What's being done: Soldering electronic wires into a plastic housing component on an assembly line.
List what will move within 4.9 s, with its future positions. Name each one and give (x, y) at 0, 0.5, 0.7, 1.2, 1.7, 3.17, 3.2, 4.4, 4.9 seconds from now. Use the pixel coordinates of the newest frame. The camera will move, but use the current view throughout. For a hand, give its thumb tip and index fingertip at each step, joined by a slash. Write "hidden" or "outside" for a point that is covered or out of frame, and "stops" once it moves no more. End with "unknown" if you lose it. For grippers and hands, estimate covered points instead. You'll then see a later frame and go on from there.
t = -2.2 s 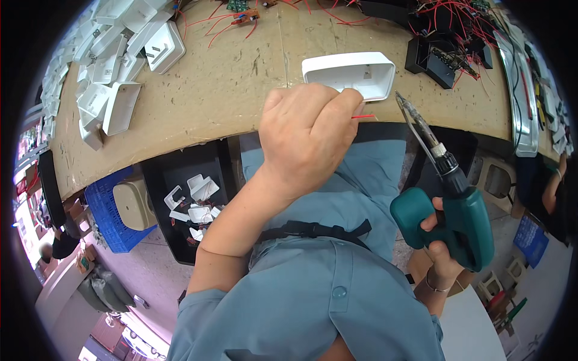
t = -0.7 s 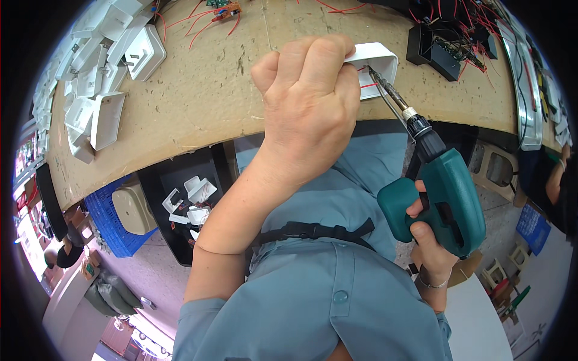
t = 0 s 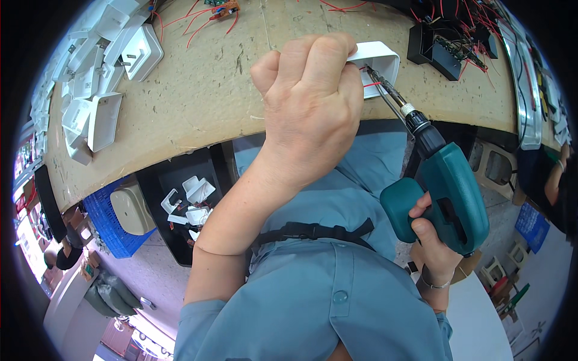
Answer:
green soldering gun: (448, 182) (445, 184) (446, 183) (448, 189) (445, 182) (463, 216) (465, 218) (461, 99) (501, 148)
white plastic housing: (361, 69) (361, 68) (361, 68) (362, 68) hidden (362, 68) (362, 69) (350, 65) (350, 65)
circuit board with red wires and black box: (367, 85) (369, 85) (368, 84) (369, 83) hidden (370, 82) (369, 82) (359, 74) (361, 115)
right hand: (408, 229)/(434, 180) (406, 226)/(430, 191) (406, 224)/(426, 194) (405, 231)/(435, 182) (404, 226)/(430, 186) (413, 245)/(445, 192) (416, 247)/(448, 192) (468, 165)/(414, 90) (485, 206)/(454, 117)

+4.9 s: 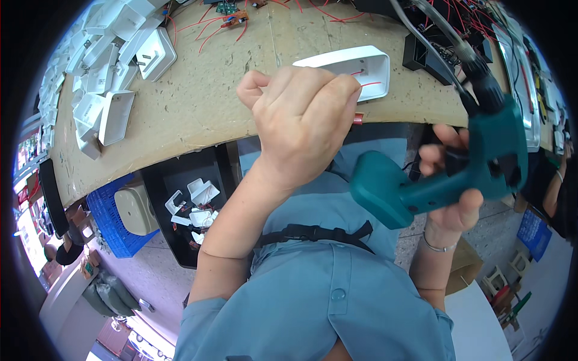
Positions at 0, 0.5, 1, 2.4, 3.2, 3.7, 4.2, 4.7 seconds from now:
green soldering gun: (492, 146) (460, 214) (440, 200) (435, 185) (435, 192) (434, 188) (433, 188) (436, 194)
left hand: (345, 97)/(351, 92) (336, 82)/(339, 82) (337, 80)/(344, 77) (340, 83)/(339, 83) (340, 83)/(340, 78) (341, 83)/(339, 78) unknown
right hand: (478, 202)/(447, 120) (428, 252)/(439, 196) (401, 231)/(419, 197) (390, 219)/(418, 187) (388, 223)/(413, 194) (389, 223)/(415, 183) (386, 225)/(415, 179) (389, 228)/(416, 182)

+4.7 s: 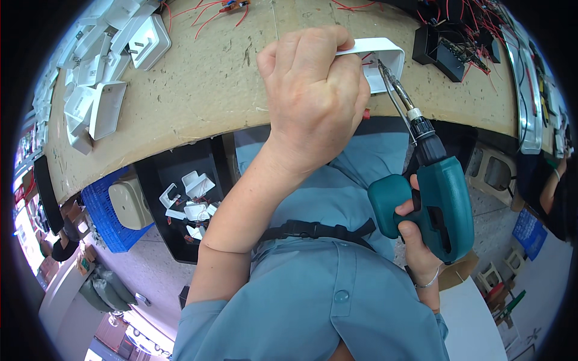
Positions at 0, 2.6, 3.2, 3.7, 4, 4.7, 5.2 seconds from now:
green soldering gun: (443, 192) (435, 185) (438, 187) (436, 184) (437, 185) (450, 203) (458, 211)
right hand: (394, 226)/(423, 179) (389, 211)/(411, 185) (390, 213)/(412, 187) (389, 210)/(407, 187) (389, 210)/(410, 185) (396, 229)/(422, 185) (406, 236)/(430, 189)

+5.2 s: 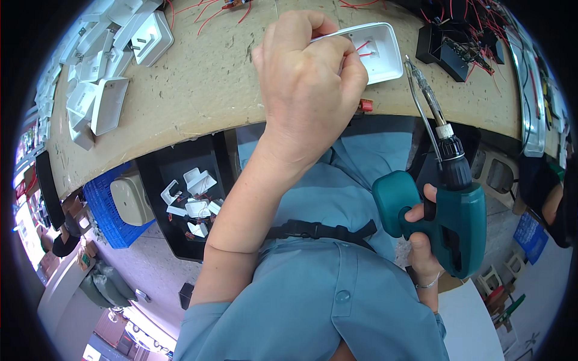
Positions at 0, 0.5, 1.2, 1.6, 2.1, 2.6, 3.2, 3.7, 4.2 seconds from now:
green soldering gun: (460, 213) (464, 213) (477, 209) (474, 202) (467, 190) (473, 188) (479, 194) (477, 198) (481, 199)
white plastic housing: (360, 56) (358, 49) (238, 113) (181, 39) (178, 47) stops
circuit board with red wires and black box: (365, 106) (358, 100) (256, 165) (115, 91) (190, 81) stops
white plastic housing: hidden hidden hidden (114, 8) (114, 8) hidden (341, 46) stops
left hand: (349, 58)/(349, 49) (350, 52)/(345, 46) (220, 129)/(211, 125) (178, 66)/(167, 58) (119, 14)/(112, 2) unknown
right hand: (406, 237)/(431, 189) (413, 236)/(441, 188) (436, 233)/(466, 186) (434, 229)/(461, 184) (428, 217)/(454, 175) (434, 214)/(459, 174) (441, 218)/(469, 177) (436, 220)/(465, 179) (438, 227)/(464, 177)

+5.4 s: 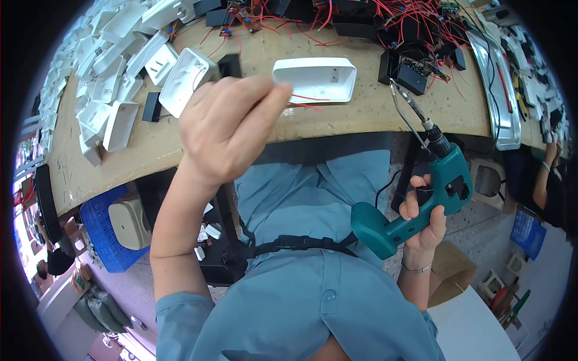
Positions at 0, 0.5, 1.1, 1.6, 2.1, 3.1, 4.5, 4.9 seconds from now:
green soldering gun: (449, 176) (454, 181) (495, 199) (499, 197) (481, 210) (448, 204) (402, 185) (408, 195)
white plastic housing: (314, 80) (314, 80) (314, 80) (314, 80) (314, 80) (314, 80) (325, 80) (328, 80)
circuit board with red wires and black box: (291, 101) (322, 147) (292, 146) (296, 137) (311, 131) (316, 138) (235, 80) (232, 79)
left hand: (271, 108)/(285, 88) (324, 117)/(332, 107) (315, 115)/(319, 105) (315, 109)/(319, 102) (308, 100)/(307, 96) (324, 106)/(324, 103) (325, 72)/(317, 74) (317, 78)/(316, 76)
right hand: (442, 211)/(425, 170) (442, 218)/(434, 175) (489, 215)/(486, 186) (499, 205)/(492, 185) (468, 243)/(466, 196) (424, 242)/(428, 191) (361, 218)/(380, 193) (363, 223)/(376, 209)

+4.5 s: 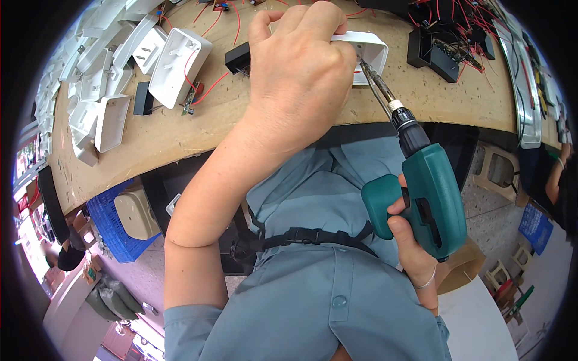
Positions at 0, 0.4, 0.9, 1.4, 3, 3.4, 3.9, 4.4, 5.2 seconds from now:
green soldering gun: (431, 184) (437, 197) (434, 198) (428, 188) (424, 169) (423, 169) (424, 173) (423, 173) (454, 213)
circuit board with red wires and black box: (238, 58) (236, 57) (236, 51) (241, 51) hidden (244, 52) (244, 52) (244, 51) (323, 93)
left hand: (352, 48)/(341, 50) (340, 55)/(339, 53) (352, 42)/(348, 43) (353, 49)/(348, 50) unknown
right hand: (385, 217)/(406, 191) (387, 224)/(401, 209) (385, 223)/(401, 201) (377, 218)/(394, 200) (374, 213)/(401, 180) (369, 214)/(399, 176) (370, 215)/(398, 179) (372, 213)/(401, 177) (399, 237)/(427, 189)

